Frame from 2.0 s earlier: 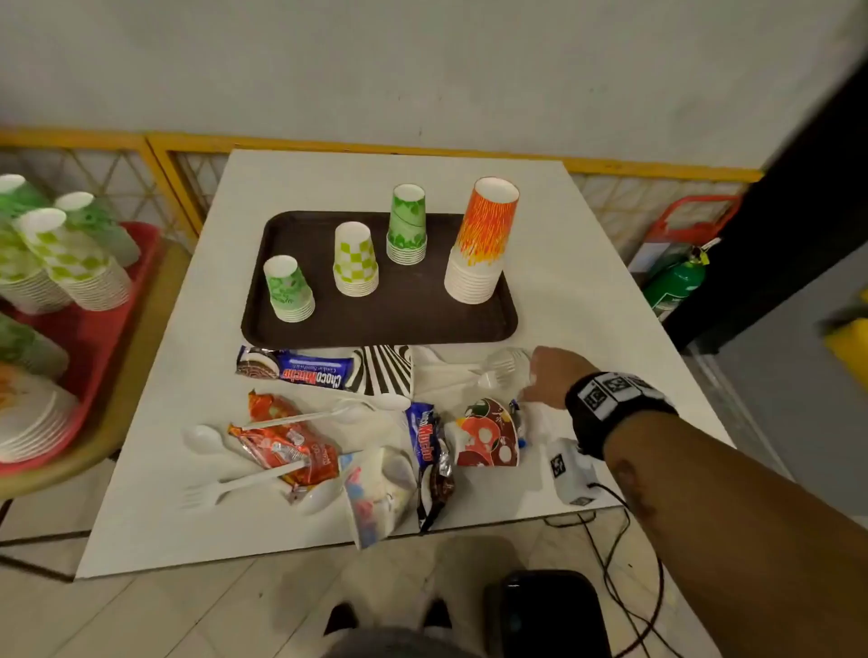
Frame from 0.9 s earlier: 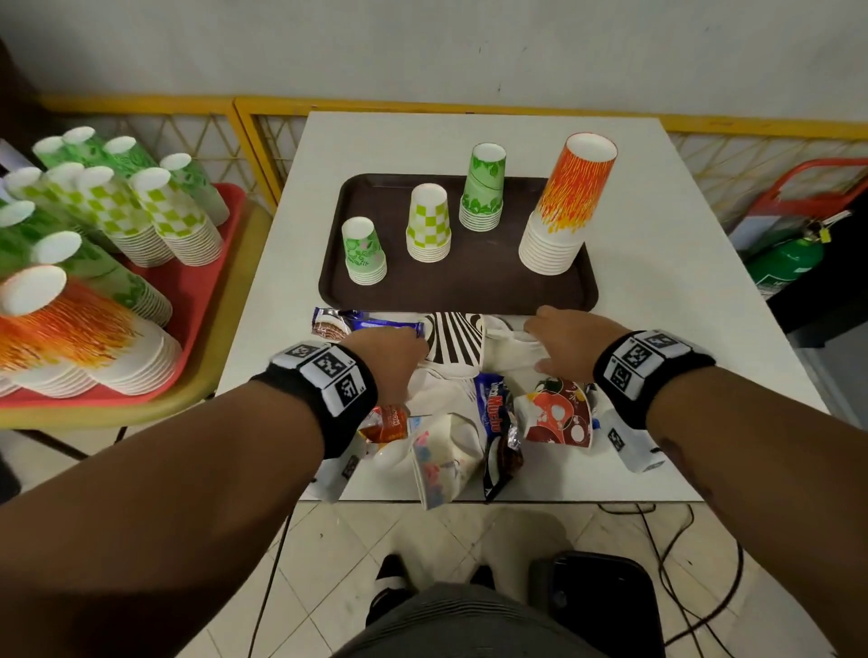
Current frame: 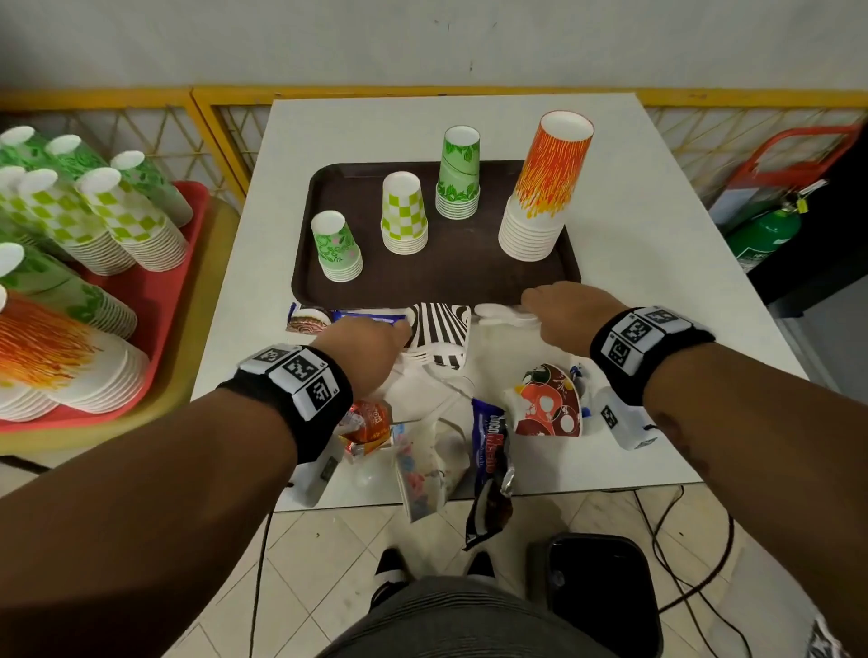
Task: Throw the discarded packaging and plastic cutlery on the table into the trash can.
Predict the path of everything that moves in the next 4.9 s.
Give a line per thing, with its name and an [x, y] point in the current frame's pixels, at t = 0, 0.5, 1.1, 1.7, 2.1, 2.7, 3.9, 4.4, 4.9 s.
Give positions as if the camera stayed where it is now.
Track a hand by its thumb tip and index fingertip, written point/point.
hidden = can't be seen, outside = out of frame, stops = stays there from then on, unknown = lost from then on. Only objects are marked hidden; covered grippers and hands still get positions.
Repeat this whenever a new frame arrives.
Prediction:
bunch of white plastic forks and spoons: [505, 316] [484, 434] [669, 426] outside [664, 623] hidden hidden hidden hidden
bunch of white plastic spoons and a fork: [431, 355] [438, 362] [645, 250] [820, 613] [663, 577] hidden hidden hidden hidden
orange snack wrapper with plastic cutlery: [366, 425] [366, 425] [366, 425] [366, 425] [366, 425] [366, 425] [366, 425] [346, 418] [358, 400]
crushed white pastel paper cup: [429, 465] [429, 465] [429, 465] [429, 465] [429, 465] [429, 465] [429, 465] [423, 478] [414, 438]
left hand: [384, 345]/[397, 329] [382, 334]/[398, 322] [591, 278]/[582, 284] [790, 592]/[793, 612] [649, 568]/[656, 575] [648, 571]/[633, 570] [314, 365]/[320, 332] [329, 464]/[339, 366] [334, 423]/[338, 364]
right hand: [545, 317]/[535, 312] [532, 446]/[528, 450] [672, 461]/[663, 467] outside [642, 627]/[643, 630] [641, 631]/[632, 628] [492, 456]/[452, 411] [453, 488]/[389, 434] [439, 437]/[400, 403]

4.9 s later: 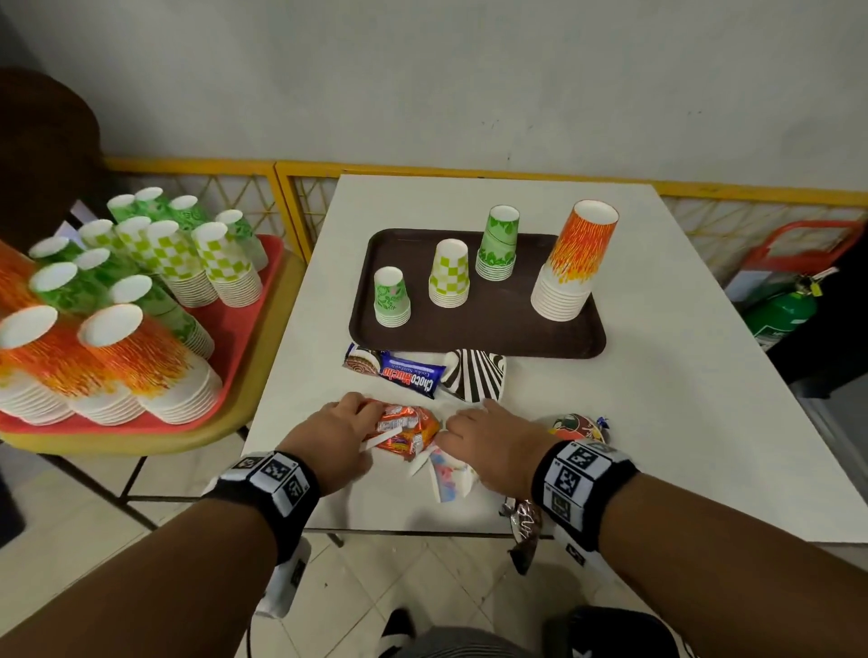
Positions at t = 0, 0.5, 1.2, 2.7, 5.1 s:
orange snack wrapper with plastic cutlery: [404, 430] [401, 423] [531, 306] outside hidden
crushed white pastel paper cup: [450, 472] [452, 445] [595, 330] outside hidden
crushed red patterned paper cup: [576, 429] [576, 429] [576, 429] hidden [600, 393]
left hand: [379, 451]/[386, 398] [373, 433]/[380, 400] [517, 339]/[505, 325] outside [353, 594]/[366, 544]
right hand: [473, 473]/[439, 438] [470, 441]/[445, 420] [588, 354]/[591, 329] outside [613, 415]/[602, 399]

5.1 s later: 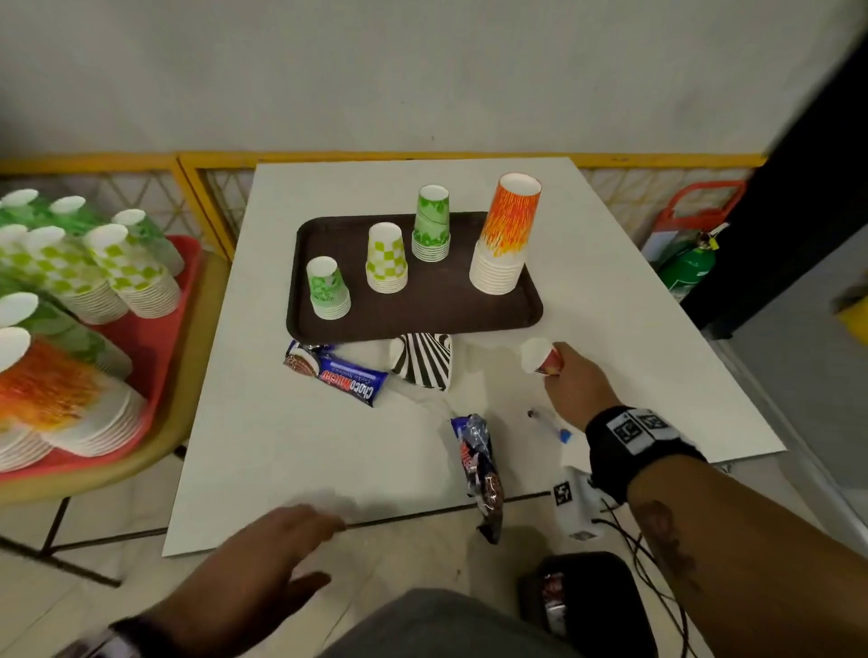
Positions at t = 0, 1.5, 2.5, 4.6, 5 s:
crushed red patterned paper cup: [542, 358] [544, 349] outside hidden hidden
torn blue and brown foil wrapper: [479, 472] [438, 473] [831, 548] hidden hidden
left hand: [324, 595]/[332, 542] [385, 479]/[417, 454] [814, 579]/[797, 568] unknown
right hand: [556, 377]/[545, 363] [556, 376]/[548, 364] outside/[856, 618] unknown

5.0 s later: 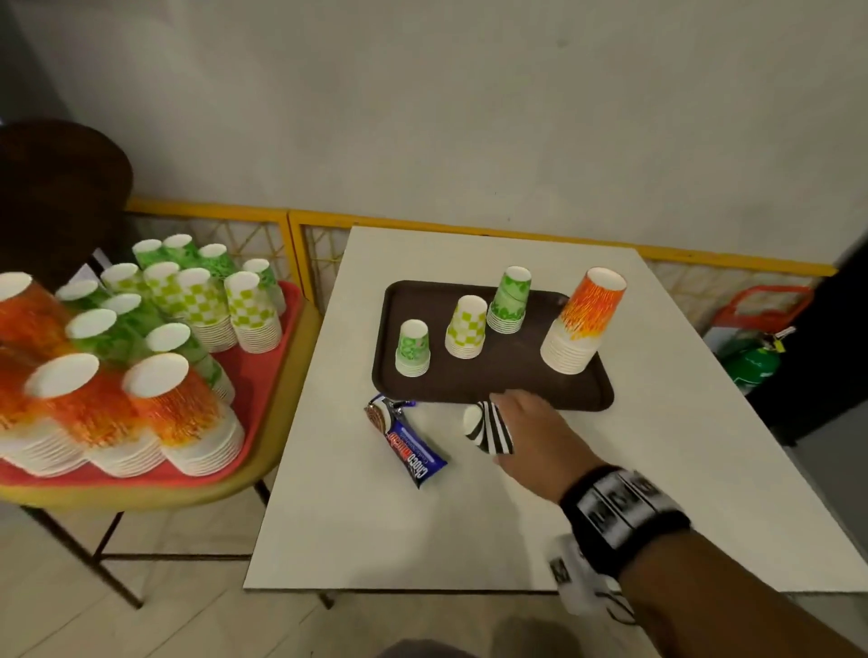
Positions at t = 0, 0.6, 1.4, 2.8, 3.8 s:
blue Choco Mucho wrapper: [406, 441] [406, 441] [454, 419] outside hidden
crushed zebra-striped paper cup: hidden hidden [519, 416] outside hidden

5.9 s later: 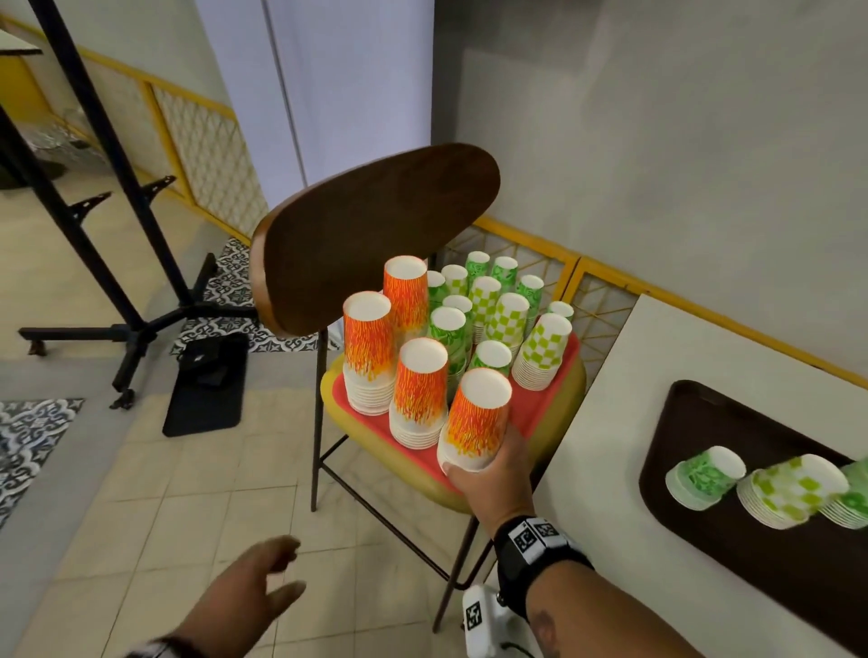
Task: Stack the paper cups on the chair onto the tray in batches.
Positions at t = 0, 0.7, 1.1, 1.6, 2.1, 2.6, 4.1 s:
stack of orange flame paper cups: hidden [501, 418] [508, 418] [515, 418] [567, 413] outside outside
stack of orange flame paper cups: [419, 393] [421, 382] [427, 382] [433, 383] [479, 379] [781, 327] hidden

